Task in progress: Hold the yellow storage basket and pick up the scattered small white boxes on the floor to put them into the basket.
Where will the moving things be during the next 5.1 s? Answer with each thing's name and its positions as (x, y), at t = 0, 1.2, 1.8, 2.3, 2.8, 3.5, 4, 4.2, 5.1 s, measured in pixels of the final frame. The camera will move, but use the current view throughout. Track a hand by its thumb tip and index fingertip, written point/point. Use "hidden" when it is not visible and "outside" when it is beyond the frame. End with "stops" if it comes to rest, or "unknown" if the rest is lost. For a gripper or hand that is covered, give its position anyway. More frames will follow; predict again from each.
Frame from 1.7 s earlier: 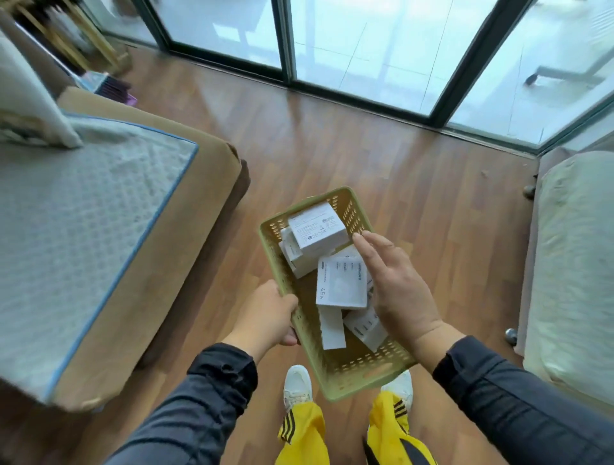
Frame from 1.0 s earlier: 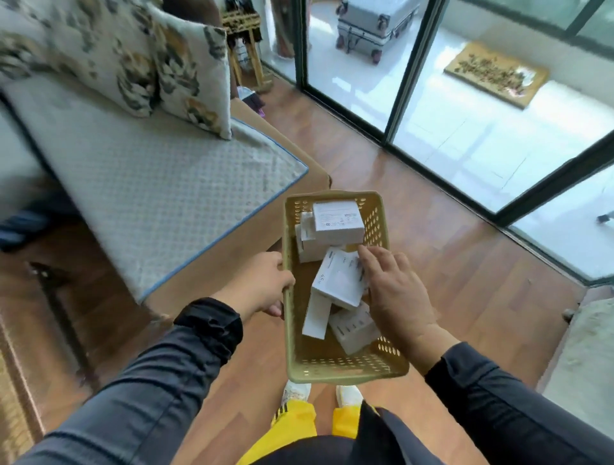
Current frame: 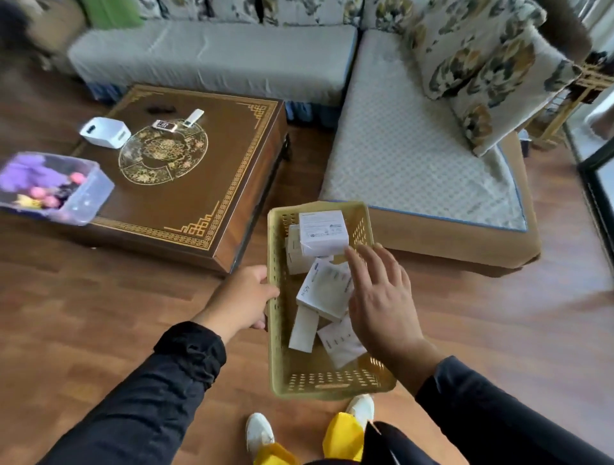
yellow perforated basket: (326, 299) (45, 269) outside outside outside outside outside outside outside
left hand: (273, 284)/(275, 284) outside outside outside outside outside outside outside outside
right hand: (359, 295)/(353, 252) (88, 232)/(55, 199) outside outside outside outside outside outside outside

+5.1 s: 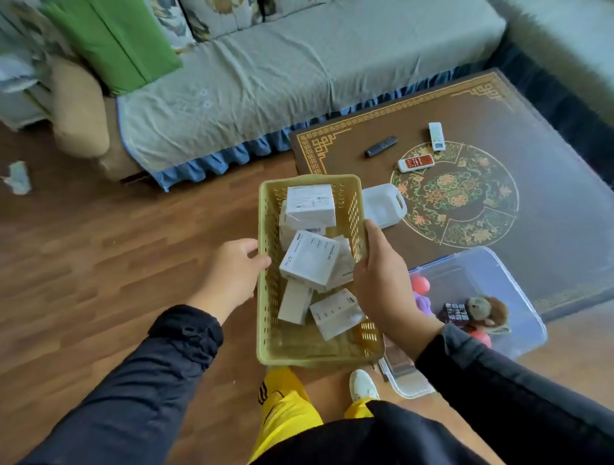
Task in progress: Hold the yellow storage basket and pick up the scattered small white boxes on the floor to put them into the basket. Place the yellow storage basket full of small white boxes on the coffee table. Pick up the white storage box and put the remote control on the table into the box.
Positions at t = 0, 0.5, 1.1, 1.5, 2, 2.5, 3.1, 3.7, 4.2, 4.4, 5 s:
yellow perforated basket: (317, 270) (314, 219) (382, 192) (398, 189) (400, 219) (397, 234) (396, 240) (393, 247) (398, 249) stops
left hand: (266, 251)/(268, 241) (287, 180)/(293, 180) (364, 156)/(368, 160) (396, 154)/(403, 158) (399, 190)/(406, 196) (394, 211)/(403, 215) (391, 218)/(400, 220) (387, 221)/(391, 226) (407, 186)/(411, 189) (400, 186)/(404, 188) (369, 192)/(366, 196)
right hand: (372, 262)/(366, 223) (352, 223)/(364, 191) (417, 201)/(434, 182) (423, 199)/(439, 183) (418, 228)/(441, 231) (410, 237)/(434, 251) (404, 240)/(425, 251) (396, 240)/(419, 251) (410, 215)/(428, 213) (405, 200)/(420, 197) (387, 198)/(405, 206)

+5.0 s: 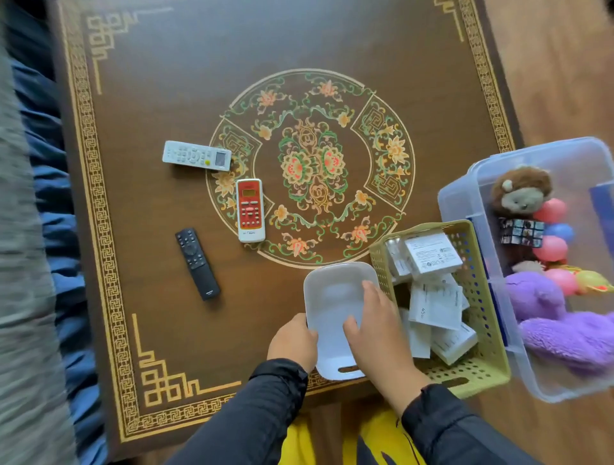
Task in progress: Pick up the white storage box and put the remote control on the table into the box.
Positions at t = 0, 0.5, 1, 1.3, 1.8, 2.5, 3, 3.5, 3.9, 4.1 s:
white plastic storage box: (343, 319) (255, 313) (178, 328) (128, 326) (111, 331) (156, 295) (169, 285) (185, 268) (195, 259) (201, 249)
black remote control: (198, 263) (198, 263) (198, 263) (198, 263) (195, 255) (152, 296) (169, 289) (182, 273) (190, 265) (195, 256)
red and white remote control: (250, 210) (250, 210) (250, 210) (250, 210) (250, 210) (250, 210) (250, 210) (247, 206) (256, 205) (261, 190)
left hand: (309, 326)/(311, 327) (224, 314)/(235, 315) (149, 353)/(157, 360) (99, 355)/(107, 353) (83, 359)/(95, 354) (144, 318)/(150, 316) (151, 309)/(160, 304) (163, 290)/(170, 286) (169, 280)/(177, 274) (173, 273)/(185, 268)
right hand: (353, 312)/(368, 276) (301, 313)/(294, 280) (215, 276)/(215, 295) (188, 261)/(191, 272) (190, 281)/(201, 255) (153, 320)/(158, 294) (166, 294)/(165, 275) (235, 219)/(262, 200) (244, 223)/(265, 200) (246, 210)/(269, 186)

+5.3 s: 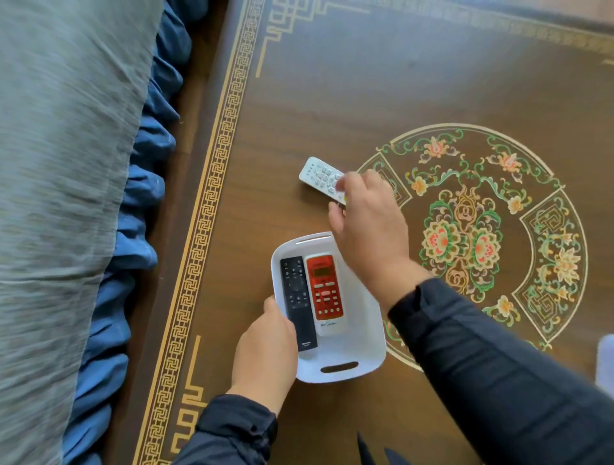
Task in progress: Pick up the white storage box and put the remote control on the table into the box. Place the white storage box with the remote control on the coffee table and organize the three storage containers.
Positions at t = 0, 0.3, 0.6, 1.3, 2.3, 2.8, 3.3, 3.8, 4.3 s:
white plastic storage box: (328, 308) (330, 307) (330, 307) (327, 331) (322, 362) (360, 376) (433, 443) (457, 455) outside
black remote control: (298, 303) (299, 301) (298, 300) (298, 323) (296, 349) (337, 363) (404, 425) (427, 439) (429, 436)
red and white remote control: (326, 293) (327, 292) (327, 291) (325, 317) (326, 347) (365, 362) (436, 428) (461, 444) (466, 452)
white remote control: (331, 183) (326, 175) (323, 180) (350, 312) (352, 345) (391, 364) (457, 429) (471, 432) outside
left hand: (282, 313)/(284, 311) (292, 318)/(283, 304) (290, 316)/(282, 301) (281, 329)/(284, 323) (281, 361)/(258, 321) (318, 362)/(298, 338) (397, 428)/(402, 423) (430, 457)/(425, 440) outside
right hand: (336, 202)/(343, 191) (323, 196)/(329, 161) (338, 193)/(328, 169) (346, 347)/(333, 343) (366, 375)/(372, 383) (418, 406)/(422, 414) outside outside outside

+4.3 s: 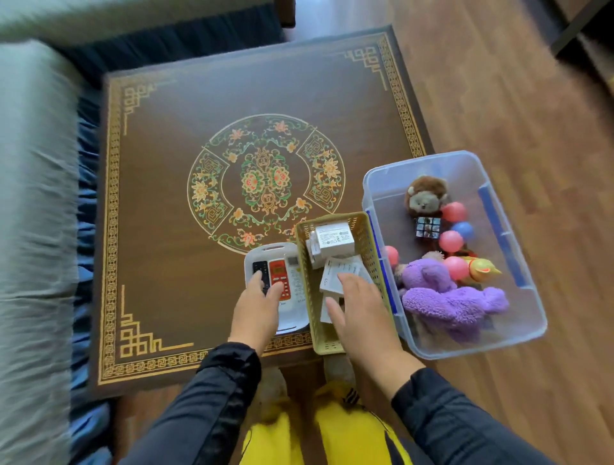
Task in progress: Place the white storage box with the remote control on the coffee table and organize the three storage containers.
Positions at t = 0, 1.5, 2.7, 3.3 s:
black remote control: (261, 275) (261, 275) (261, 275) (256, 290)
left hand: (279, 280)/(276, 276) (370, 355)/(365, 327) (378, 331)/(381, 304) (290, 309)/(291, 306)
right hand: (328, 295)/(339, 272) (410, 336)/(409, 317) (396, 311)/(390, 321) (389, 308)/(384, 319)

